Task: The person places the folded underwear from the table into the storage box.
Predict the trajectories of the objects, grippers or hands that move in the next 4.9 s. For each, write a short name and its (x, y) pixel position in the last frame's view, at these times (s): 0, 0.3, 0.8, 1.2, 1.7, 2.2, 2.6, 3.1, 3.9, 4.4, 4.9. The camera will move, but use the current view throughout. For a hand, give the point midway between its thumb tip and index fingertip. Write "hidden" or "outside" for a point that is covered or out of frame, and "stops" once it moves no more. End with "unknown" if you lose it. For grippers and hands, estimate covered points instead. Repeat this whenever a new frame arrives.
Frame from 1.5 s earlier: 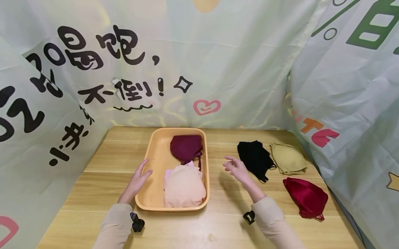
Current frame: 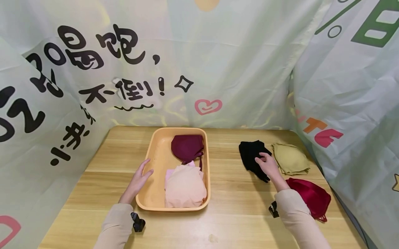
black folded bra: (255, 156) (255, 156) (255, 156) (255, 156) (253, 155) (252, 155) (252, 157) (247, 156) (245, 146) (240, 141) (225, 139)
right hand: (262, 156) (265, 156) (264, 156) (264, 158) (262, 159) (267, 160) (266, 158) (262, 156) (259, 147) (254, 143) (241, 140)

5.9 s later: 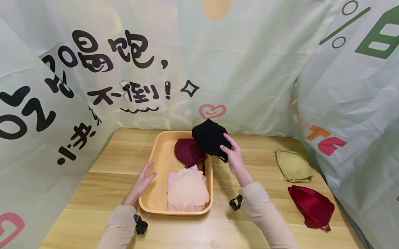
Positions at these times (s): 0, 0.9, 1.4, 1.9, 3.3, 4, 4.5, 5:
black folded bra: (211, 138) (200, 141) (195, 145) (190, 147) stops
right hand: (226, 140) (214, 141) (208, 143) (203, 145) (212, 153) (222, 163) (235, 172) (252, 179)

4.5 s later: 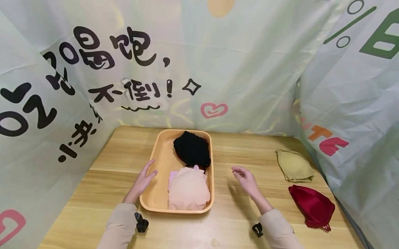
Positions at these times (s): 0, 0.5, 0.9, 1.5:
right hand: (236, 171) (253, 178) (266, 184) (281, 191)

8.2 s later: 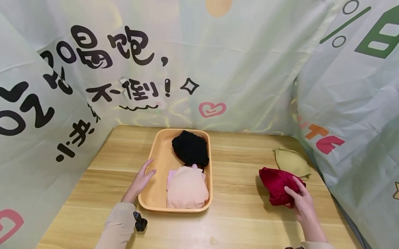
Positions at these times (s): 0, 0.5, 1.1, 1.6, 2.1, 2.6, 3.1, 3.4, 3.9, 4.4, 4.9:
red satin folded bra: (281, 185) (267, 178) (249, 175) (237, 171) (224, 169) (205, 174) (189, 181) (186, 185) stops
right hand: (294, 182) (279, 173) (260, 170) (249, 168) (236, 164) (217, 170) (201, 175) (196, 180) (197, 182) (203, 186) (214, 184)

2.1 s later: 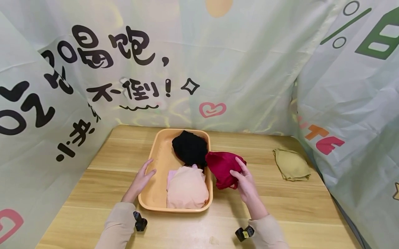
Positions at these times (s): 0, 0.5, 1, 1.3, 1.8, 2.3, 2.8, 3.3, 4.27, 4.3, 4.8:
red satin folded bra: (224, 169) (205, 175) (190, 181) (186, 185) stops
right hand: (236, 165) (217, 170) (201, 176) (197, 180) (197, 182) (203, 186) (214, 184) (233, 177) (270, 174) (270, 174) (282, 172)

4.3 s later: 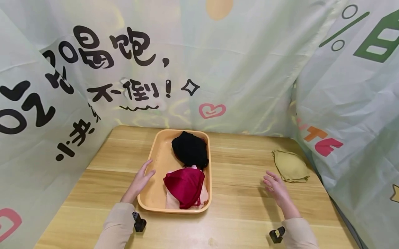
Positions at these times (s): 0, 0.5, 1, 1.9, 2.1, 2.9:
right hand: (270, 175) (281, 174) (292, 172) (303, 172) (304, 171) (307, 168)

